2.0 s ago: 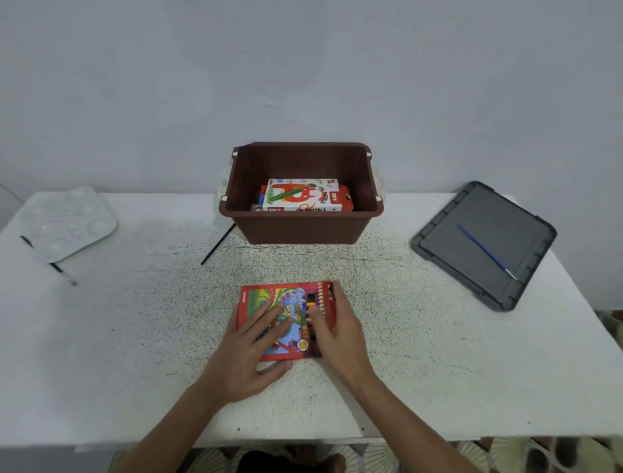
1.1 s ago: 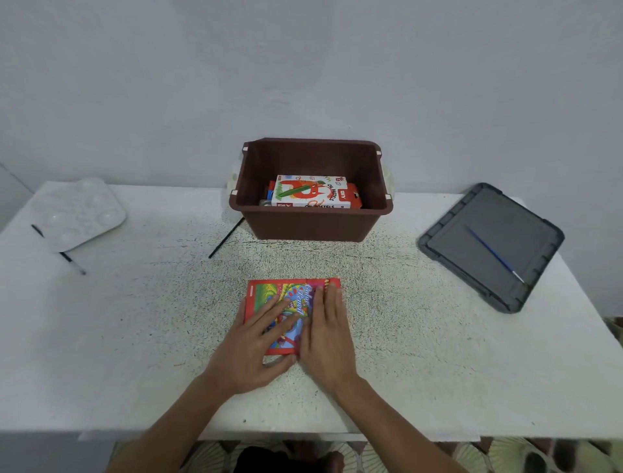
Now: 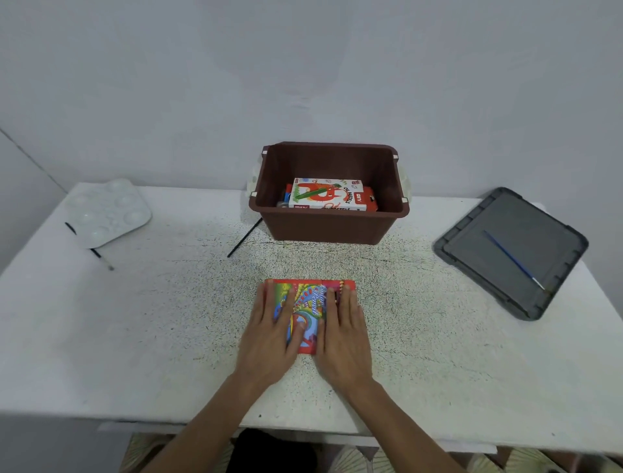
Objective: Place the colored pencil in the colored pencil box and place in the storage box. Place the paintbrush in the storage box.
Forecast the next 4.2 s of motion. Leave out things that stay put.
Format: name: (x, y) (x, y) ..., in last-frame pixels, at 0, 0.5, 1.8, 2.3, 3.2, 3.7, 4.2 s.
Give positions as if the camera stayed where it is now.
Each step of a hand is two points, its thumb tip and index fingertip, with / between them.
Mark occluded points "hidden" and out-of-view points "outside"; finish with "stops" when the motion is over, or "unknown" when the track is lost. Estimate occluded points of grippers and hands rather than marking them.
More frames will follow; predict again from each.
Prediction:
red colored pencil box: (310, 316) (304, 312) (317, 191) (322, 190) stops
blue paintbrush: (515, 261) (515, 261) (515, 261) (515, 261) (515, 261) (506, 256) (488, 273)
left hand: (299, 321)/(289, 288) (290, 305)/(289, 294) (326, 191)/(315, 180) (326, 190)/(315, 179) (454, 203)/(456, 197) (463, 275)/(457, 247) (452, 280)/(450, 251)
right hand: (320, 327)/(336, 294) (322, 311)/(338, 278) (331, 189)/(338, 179) (340, 169)/(346, 176) (486, 221)/(482, 220) (520, 278)/(503, 257) (499, 285)/(484, 278)

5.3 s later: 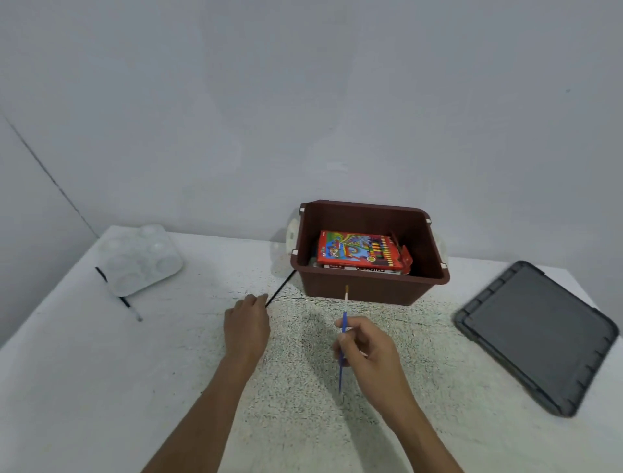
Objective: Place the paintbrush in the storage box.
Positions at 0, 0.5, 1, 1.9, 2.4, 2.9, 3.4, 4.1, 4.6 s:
blue paintbrush: (344, 341) (293, 334) (272, 334) (226, 350) (237, 363) (253, 359) (271, 335) (306, 384) (382, 313)
black paintbrush: (282, 287) (264, 299) (282, 321) (233, 349) (243, 361) (255, 355) (274, 329) (305, 374) (378, 312)
short black paintbrush: (122, 297) (122, 297) (122, 297) (122, 297) (131, 323) (208, 327) (263, 339) (302, 369) (376, 313)
left hand: (259, 310)/(263, 295) (251, 346)/(259, 340) (269, 382)/(280, 376) (152, 317)/(136, 309) (136, 355)/(135, 343) (191, 350)/(192, 334) (253, 304)/(248, 282) (312, 322)/(318, 316) (334, 290)/(337, 280)
right hand: (344, 335)/(334, 331) (299, 329)/(291, 328) (281, 324)/(275, 323) (231, 346)/(223, 343) (242, 360)/(234, 357) (256, 355)/(249, 359) (275, 337)/(264, 336) (304, 366)/(293, 369) (377, 316)/(371, 325)

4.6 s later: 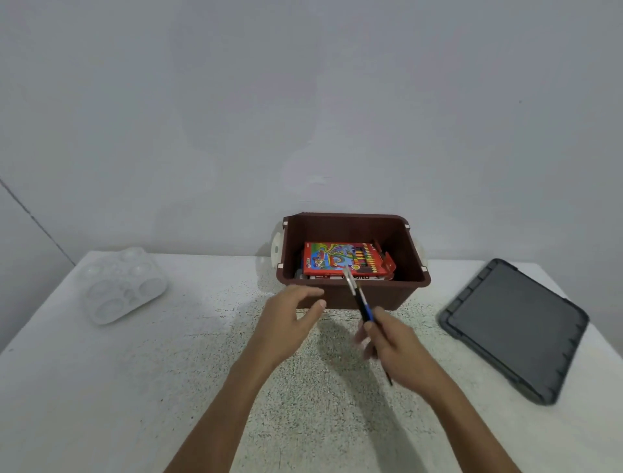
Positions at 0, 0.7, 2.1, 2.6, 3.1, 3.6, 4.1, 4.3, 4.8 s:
blue paintbrush: (371, 320) (379, 283) (358, 327) (352, 314) stops
black paintbrush: (367, 319) (374, 281) (351, 328) (342, 312) hidden hidden hidden hidden hidden
short black paintbrush: (365, 320) (374, 282) (350, 330) (342, 313) hidden hidden hidden hidden hidden
brown storage box: (350, 260) (353, 274) (354, 342) stops
left hand: (323, 301)/(325, 290) (332, 300)/(327, 299) (345, 324)/(346, 317) (321, 316)/(316, 309) (333, 310)/(326, 302) (319, 313)/(327, 300) (330, 300)/(333, 292) (306, 288)/(311, 283) (174, 290)/(181, 282)
right hand: (367, 323)/(361, 333) (388, 297)/(385, 292) (362, 332)/(359, 317) (369, 314)/(369, 309) (381, 316)/(377, 312) (371, 316)/(364, 303) (371, 311)/(367, 305) (369, 307)/(364, 300) (264, 278)/(256, 277)

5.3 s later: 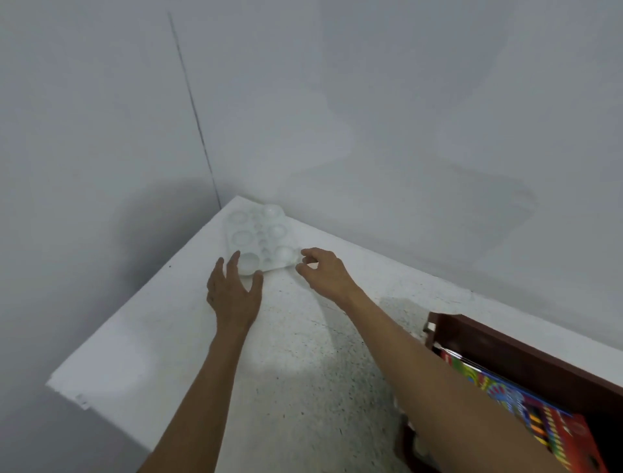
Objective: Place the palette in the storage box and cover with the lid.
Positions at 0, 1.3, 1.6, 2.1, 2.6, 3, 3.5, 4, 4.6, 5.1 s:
white paint palette: (261, 240) (290, 270) (351, 287) (548, 374) (593, 430) (566, 452) (554, 438) (540, 439) (535, 442) (545, 457)
left hand: (257, 272)/(236, 255) (240, 286)/(247, 272) (290, 278)/(292, 264) (451, 319)/(458, 307) (520, 386)/(533, 385) (499, 443)/(499, 420) (475, 435)/(486, 404) (497, 457)/(484, 391) (494, 429)/(483, 391) (559, 413)/(522, 377)
right hand: (297, 267)/(302, 253) (314, 270)/(315, 265) (402, 264)/(391, 258) outside outside outside/(601, 459) outside/(587, 440) outside/(563, 438) outside/(563, 448) outside

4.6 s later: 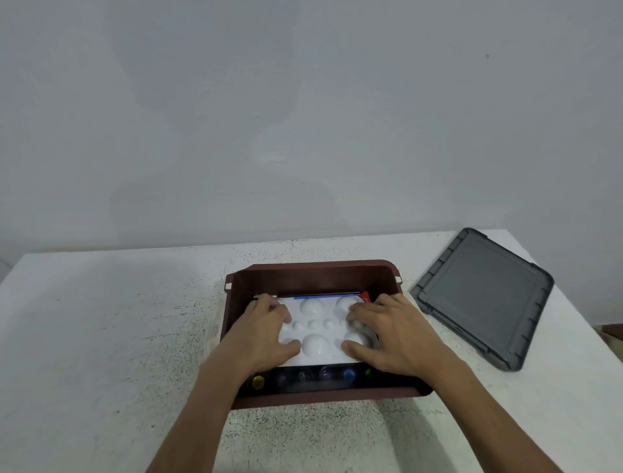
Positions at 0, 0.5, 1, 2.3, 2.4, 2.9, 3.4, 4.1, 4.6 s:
gray plastic lid: (484, 295) (484, 295) (484, 295) (460, 265) (435, 267) (327, 268) (315, 279) (321, 266) (324, 291)
left hand: (300, 339)/(293, 315) (328, 301)/(309, 289) (457, 278)/(450, 266) (367, 233)/(374, 226) (336, 227)/(344, 222) (231, 239)/(253, 226) (209, 268)/(217, 255) (177, 240)/(209, 246) (228, 266)/(223, 259)
right hand: (342, 342)/(349, 323) (370, 300)/(368, 288) (490, 302)/(494, 290) (541, 289)/(569, 282) (538, 284)/(552, 277) (435, 286)/(416, 286) (423, 279)/(403, 279) (449, 245)/(420, 244) (407, 271)/(403, 247)

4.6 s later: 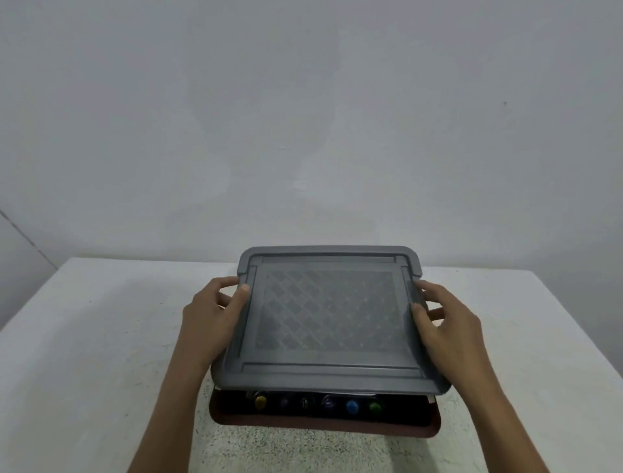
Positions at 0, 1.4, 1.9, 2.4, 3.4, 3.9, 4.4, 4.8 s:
gray plastic lid: (331, 316) (323, 355) (323, 356) (322, 348) (314, 333) stops
left hand: (243, 283)/(239, 277) (241, 322)/(233, 299) (242, 329)/(237, 308) (246, 315)/(242, 307) (364, 313)/(355, 271) (362, 316)/(357, 272) (364, 315)/(355, 277) (364, 314)/(355, 278)
right hand: (416, 304)/(413, 280) (411, 360)/(405, 340) (410, 360)/(404, 336) (409, 351)/(403, 330) (398, 332)/(396, 317) (400, 319)/(408, 317) (400, 326)/(403, 301) (407, 322)/(400, 302)

